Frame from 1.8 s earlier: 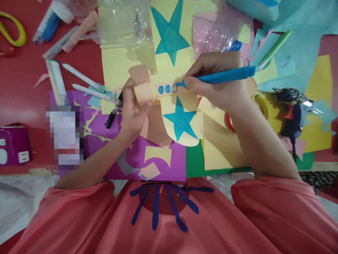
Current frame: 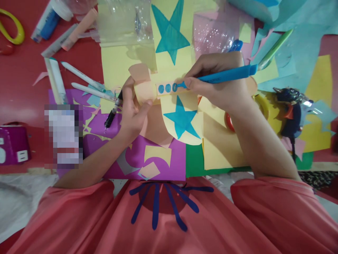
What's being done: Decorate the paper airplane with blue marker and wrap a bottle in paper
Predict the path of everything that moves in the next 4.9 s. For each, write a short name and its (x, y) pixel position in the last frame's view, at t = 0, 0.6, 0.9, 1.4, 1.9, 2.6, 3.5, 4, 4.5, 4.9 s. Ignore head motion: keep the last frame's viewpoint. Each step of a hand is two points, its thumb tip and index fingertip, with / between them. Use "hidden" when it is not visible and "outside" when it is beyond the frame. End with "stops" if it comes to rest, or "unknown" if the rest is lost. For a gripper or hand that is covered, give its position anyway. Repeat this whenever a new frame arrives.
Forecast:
blue marker: (218, 77) (215, 81) (219, 77) (228, 71) (222, 75) (227, 72) (228, 71) (225, 74) stops
right hand: (181, 84)/(190, 90) (179, 87)/(187, 93) (180, 81)/(192, 88) (188, 80)/(199, 83) (186, 84)/(196, 90) (189, 79)/(198, 86) (187, 75)/(198, 85) (178, 80)/(198, 89) (185, 75)/(200, 85) (180, 83)/(197, 91)

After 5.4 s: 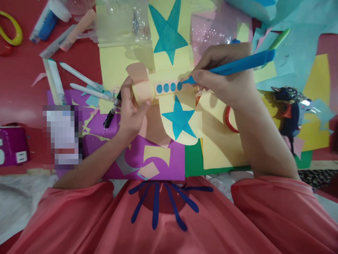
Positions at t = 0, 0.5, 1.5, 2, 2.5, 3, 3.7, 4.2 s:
blue marker: (229, 68) (236, 66) (233, 70) (234, 69) (233, 70) (235, 69) (235, 68) (233, 71)
right hand: (194, 73)/(200, 82) (200, 73)/(204, 82) (195, 78)/(205, 89) (192, 74)/(202, 85) (193, 79)/(201, 89) (193, 73)/(205, 84) (194, 73)/(206, 86) (193, 79)/(199, 90)

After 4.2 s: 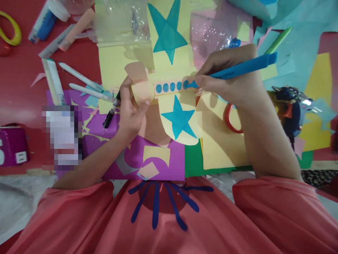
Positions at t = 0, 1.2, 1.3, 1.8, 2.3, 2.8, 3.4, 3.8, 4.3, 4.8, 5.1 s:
blue marker: (233, 71) (248, 60) (246, 62) (242, 65) (248, 59) (245, 64) (250, 57) (246, 62) (249, 58) (246, 62) (246, 61)
right hand: (193, 79)/(198, 90) (210, 71)/(211, 81) (209, 72)/(211, 80) (205, 76)/(209, 86) (212, 69)/(212, 80) (205, 72)/(211, 84) (211, 69)/(212, 81) (208, 70)/(211, 81) (211, 71)/(213, 83) (209, 73)/(211, 84) (209, 74)/(213, 83)

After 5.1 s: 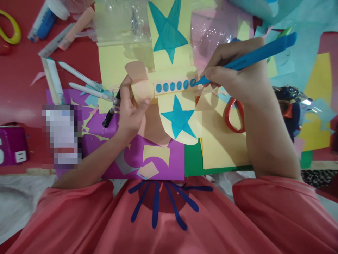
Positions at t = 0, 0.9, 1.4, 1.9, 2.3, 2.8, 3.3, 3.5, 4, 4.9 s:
blue marker: (246, 60) (246, 61) (253, 54) (253, 57) (189, 86) (182, 89) (186, 87) (189, 85) (197, 80) (192, 98)
yellow paper-covered bottle airplane with blue stars: (174, 84) (174, 84) (174, 84) (188, 85) (188, 87) (187, 88) stops
left hand: (149, 103)/(137, 77) (149, 105)/(138, 77) (149, 104)/(138, 75) (157, 111)/(151, 84) (158, 113)/(150, 83) (158, 114)/(150, 85) (158, 113)/(152, 84) (158, 112)/(151, 85) stops
right hand: (209, 73)/(212, 82) (209, 74)/(212, 83) (213, 68)/(217, 76) (193, 67)/(206, 73) (162, 92)/(169, 96) (157, 93)/(165, 99) (163, 94)/(174, 100) (163, 91)/(176, 99) (171, 88)/(175, 94) (165, 94)/(172, 102)

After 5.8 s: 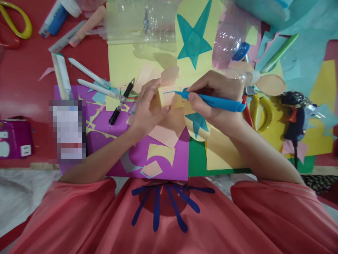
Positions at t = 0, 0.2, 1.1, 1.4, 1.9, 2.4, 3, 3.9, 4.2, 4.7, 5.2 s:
blue marker: (210, 101) (207, 105) (196, 116) (203, 109) (199, 97) (199, 102) (199, 108) (206, 102) (208, 105) (209, 108) (195, 104)
right hand: (188, 96)/(192, 103) (187, 100)/(191, 105) (179, 111)/(176, 115) (180, 103)/(180, 108) (176, 97)/(176, 97) (176, 100)/(175, 104) (177, 106)/(177, 111) (180, 99)/(185, 104) (184, 101)/(191, 108) (184, 104)/(193, 111) (173, 104)/(170, 104)

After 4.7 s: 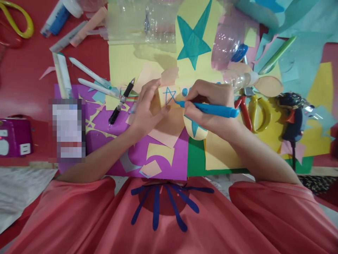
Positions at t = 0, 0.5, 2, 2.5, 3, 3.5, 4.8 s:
blue marker: (206, 109) (193, 105) (205, 100) (199, 101) (200, 100) (202, 101) (204, 102)
right hand: (183, 104)/(191, 111) (172, 104)/(169, 104) (178, 96)/(183, 101) (173, 98)/(176, 102) (175, 97)/(178, 102) (177, 97)/(177, 101) (178, 101)/(179, 104)

